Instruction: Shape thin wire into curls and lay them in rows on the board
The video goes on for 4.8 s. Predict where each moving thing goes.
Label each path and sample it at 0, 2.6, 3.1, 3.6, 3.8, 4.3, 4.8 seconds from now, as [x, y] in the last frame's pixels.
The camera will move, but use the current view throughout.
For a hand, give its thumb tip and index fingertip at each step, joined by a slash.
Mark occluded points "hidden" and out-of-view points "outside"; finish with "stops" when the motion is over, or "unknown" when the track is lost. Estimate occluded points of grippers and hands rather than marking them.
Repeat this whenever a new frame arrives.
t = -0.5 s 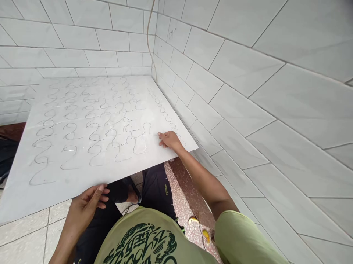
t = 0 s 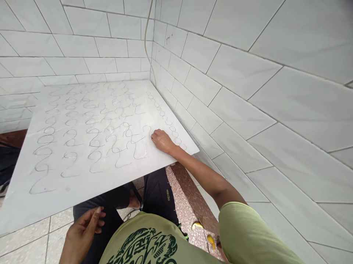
thin curled wire piece: [147, 133] [140, 100] [143, 111] [155, 131] [155, 142] [154, 154] [154, 164]
right hand: [153, 138]/[153, 141] [143, 100]/[144, 102] [151, 118]/[149, 119] [158, 146]/[157, 141] [158, 160]/[156, 151] [158, 172]/[158, 160] [164, 169]/[161, 169]

